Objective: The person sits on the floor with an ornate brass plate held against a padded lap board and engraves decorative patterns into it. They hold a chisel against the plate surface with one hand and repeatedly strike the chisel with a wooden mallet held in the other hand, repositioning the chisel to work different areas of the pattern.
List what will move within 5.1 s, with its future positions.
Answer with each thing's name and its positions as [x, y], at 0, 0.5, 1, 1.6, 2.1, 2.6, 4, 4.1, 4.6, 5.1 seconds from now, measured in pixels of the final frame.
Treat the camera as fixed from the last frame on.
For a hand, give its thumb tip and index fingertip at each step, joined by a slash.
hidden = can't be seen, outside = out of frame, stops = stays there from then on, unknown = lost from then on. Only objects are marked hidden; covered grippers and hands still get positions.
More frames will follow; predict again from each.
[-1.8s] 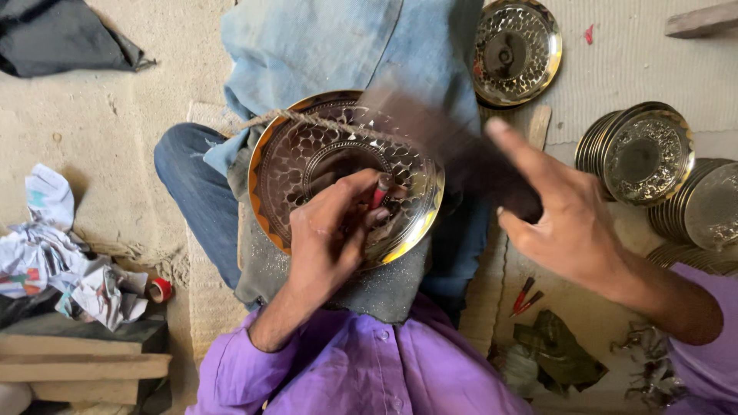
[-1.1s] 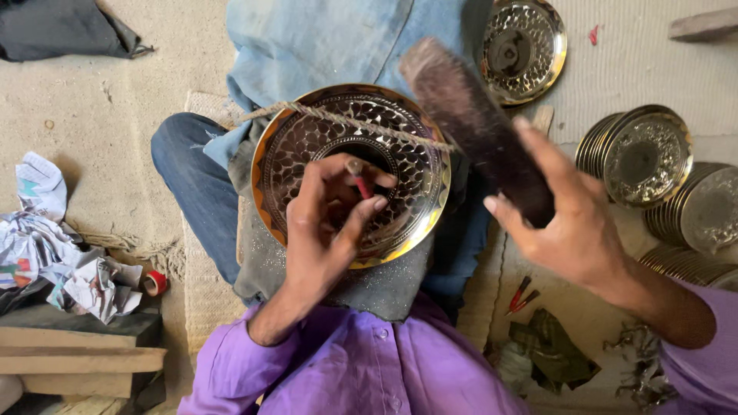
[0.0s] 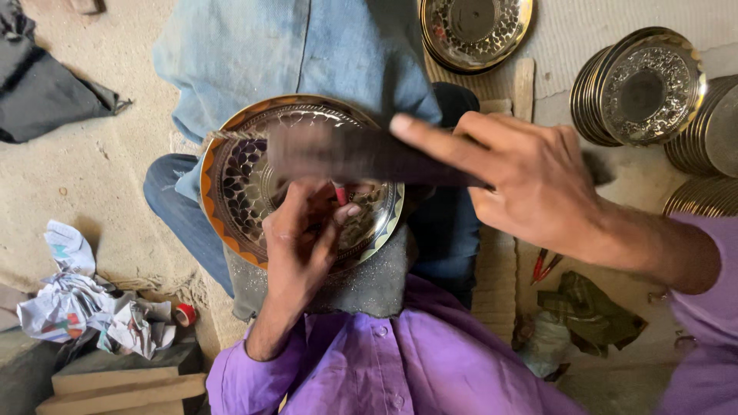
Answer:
dark wooden mallet: [415, 159] [404, 114] [418, 160] [417, 151] [400, 155] [368, 149] [385, 170] [353, 129] [381, 172] [360, 121]
small red-handled chisel: [341, 195] [342, 195] [342, 195] [332, 189] [303, 206] [312, 212] [315, 209] [314, 207] stops
left hand: [349, 207]/[338, 184] [351, 208]/[340, 179] [350, 206]/[339, 175] [342, 203]/[332, 184] [322, 210]/[285, 188] [328, 219]/[298, 195] [330, 214]/[304, 204] [329, 215]/[302, 198] [330, 212]/[306, 202] [331, 211]/[307, 190]
right hand: [484, 172]/[417, 128] [490, 169]/[414, 129] [495, 162]/[412, 128] [484, 164]/[412, 108] [474, 175]/[380, 116] [447, 164]/[382, 104] [460, 163]/[357, 139] [437, 169]/[343, 83] [458, 157]/[353, 135] [443, 166]/[370, 87]

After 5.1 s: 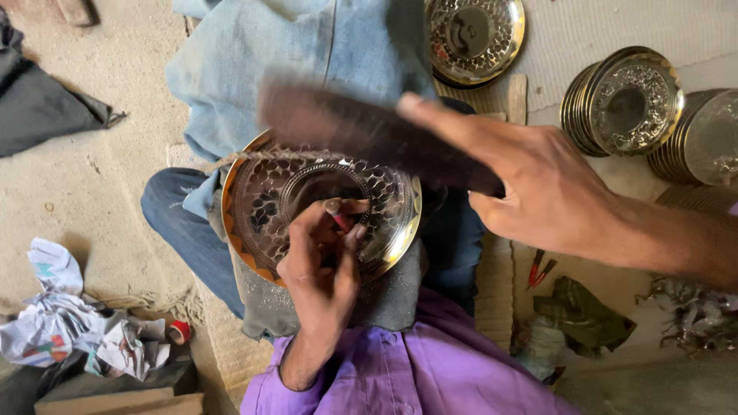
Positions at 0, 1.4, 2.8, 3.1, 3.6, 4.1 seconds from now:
dark wooden mallet: [398, 141] [582, 287] [591, 264] [532, 262] [595, 265] [537, 255]
small red-handled chisel: [343, 221] [432, 271] stops
left hand: [354, 228]/[332, 207] [412, 288]/[465, 265] [406, 288]/[462, 276] stops
right hand: [476, 183]/[417, 109] [519, 303]/[569, 280] [531, 286]/[562, 268] [538, 286]/[566, 264] [542, 282]/[575, 254] [547, 278]/[565, 253]

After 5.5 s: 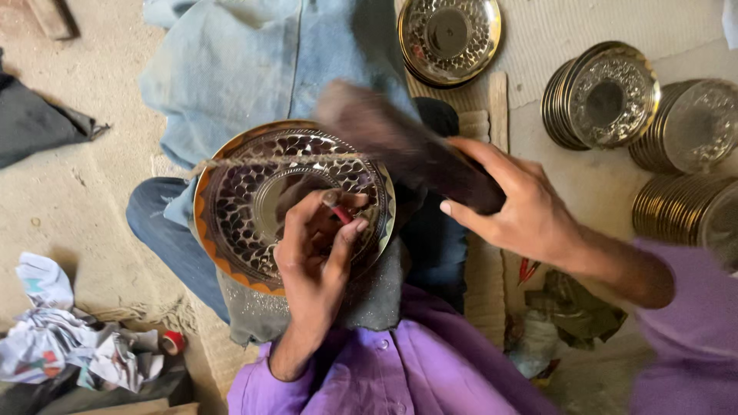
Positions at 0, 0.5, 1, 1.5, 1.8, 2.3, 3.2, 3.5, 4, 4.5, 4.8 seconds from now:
dark wooden mallet: [421, 152] [395, 180] [371, 136] [425, 183] [393, 133] [425, 183] [423, 182] [420, 174] [420, 168] [426, 176] [425, 192]
small red-handled chisel: [343, 214] [338, 218] [337, 215] [339, 217] [339, 217] [340, 218] [336, 217] [336, 225] [356, 230] stops
left hand: [353, 223]/[332, 192] [349, 225]/[325, 201] [349, 226]/[325, 202] [350, 226]/[329, 199] [351, 227]/[334, 198] [351, 227]/[332, 197] [346, 224]/[327, 197] [349, 238]/[326, 202] [364, 243]/[359, 208] stops
right hand: [447, 206]/[450, 140] [461, 179]/[365, 144] [473, 180]/[373, 113] [499, 186]/[397, 131] [501, 189]/[405, 132] [497, 184]/[403, 133] [477, 181]/[388, 138] [484, 189]/[396, 140] [475, 195]/[442, 139] [488, 214]/[434, 146] [505, 205]/[426, 166]

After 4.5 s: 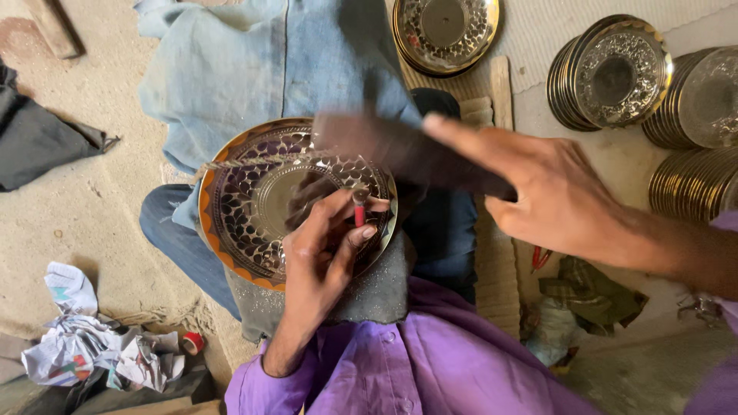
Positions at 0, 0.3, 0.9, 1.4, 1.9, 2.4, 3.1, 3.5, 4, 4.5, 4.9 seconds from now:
dark wooden mallet: [427, 158] [428, 176] [429, 164] [440, 158] [435, 170] [435, 184] [443, 187] [450, 185] [470, 164] [457, 183] [460, 177]
left hand: [369, 227]/[361, 193] [368, 229]/[362, 192] [364, 228]/[361, 194] [365, 230]/[361, 194] [357, 226]/[345, 192] [363, 239]/[363, 202] [368, 241]/[371, 205] [366, 243]/[367, 205] [365, 244]/[365, 203] [362, 246]/[362, 203] [355, 238]/[355, 201]
right hand: [494, 193]/[432, 125] [512, 184]/[427, 148] [504, 187]/[437, 143] [502, 191]/[447, 119] [506, 196]/[431, 138] [488, 212]/[447, 156] [486, 216]/[456, 155] [492, 219]/[464, 153] [496, 221]/[461, 166] [494, 214]/[469, 149] [496, 208]/[474, 149]

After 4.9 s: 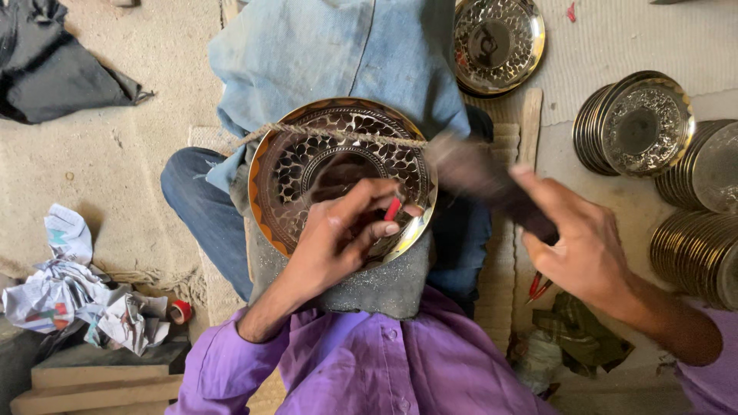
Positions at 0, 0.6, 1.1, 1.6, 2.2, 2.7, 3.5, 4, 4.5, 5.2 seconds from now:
dark wooden mallet: [499, 190] [539, 209] [583, 219] [645, 240] [559, 186] [503, 200] [500, 197] [572, 171] [631, 189] [541, 157]
small red-handled chisel: [393, 209] [367, 187] [423, 209] [436, 228] [434, 225] [432, 223] [430, 225] [429, 223] [428, 213] [415, 202]
left hand: [393, 228]/[402, 191] [373, 207]/[373, 167] [423, 234]/[439, 190] [427, 243]/[459, 214] [425, 241]/[456, 211] [416, 236]/[447, 221] [417, 238]/[452, 215] [415, 237]/[448, 216] [416, 226]/[445, 198] [409, 215]/[423, 178]
right hand: [527, 226]/[522, 164] [482, 233]/[523, 199] [508, 256]/[545, 218] [551, 254]/[615, 229] [520, 237]/[541, 208] [516, 230]/[535, 204] [520, 227]/[541, 187] [527, 221]/[544, 183] [526, 214]/[578, 185] [486, 212]/[517, 181]

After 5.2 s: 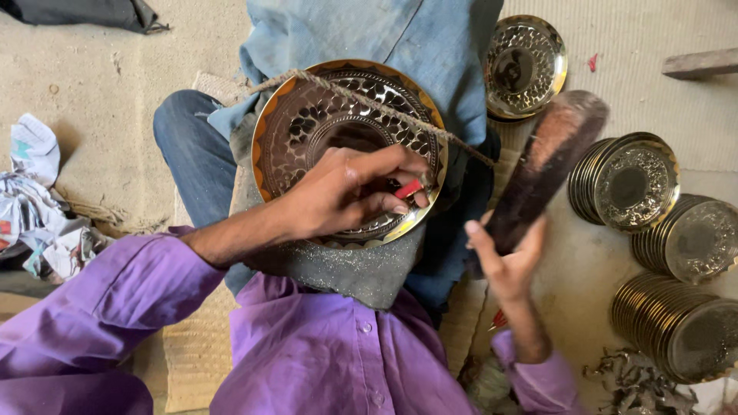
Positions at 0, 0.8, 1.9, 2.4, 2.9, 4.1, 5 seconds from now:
dark wooden mallet: [539, 182] [492, 175] [480, 168] [551, 152] [493, 175] [466, 153] [443, 155]
small red-handled chisel: [409, 189] [416, 193] [416, 192] [415, 193] [411, 180] [365, 175] [363, 178]
left hand: [399, 203]/[423, 166] [409, 214]/[434, 172] [408, 215]/[433, 187] [407, 214]/[436, 179] [404, 202]/[429, 171] [369, 189]/[367, 155] [368, 192]/[366, 163]
right hand: [473, 225]/[509, 201] [500, 223]/[520, 169] [492, 216]/[524, 151] [507, 213]/[529, 158] [512, 212]/[532, 154] [471, 209]/[508, 157] [497, 192]/[475, 112]

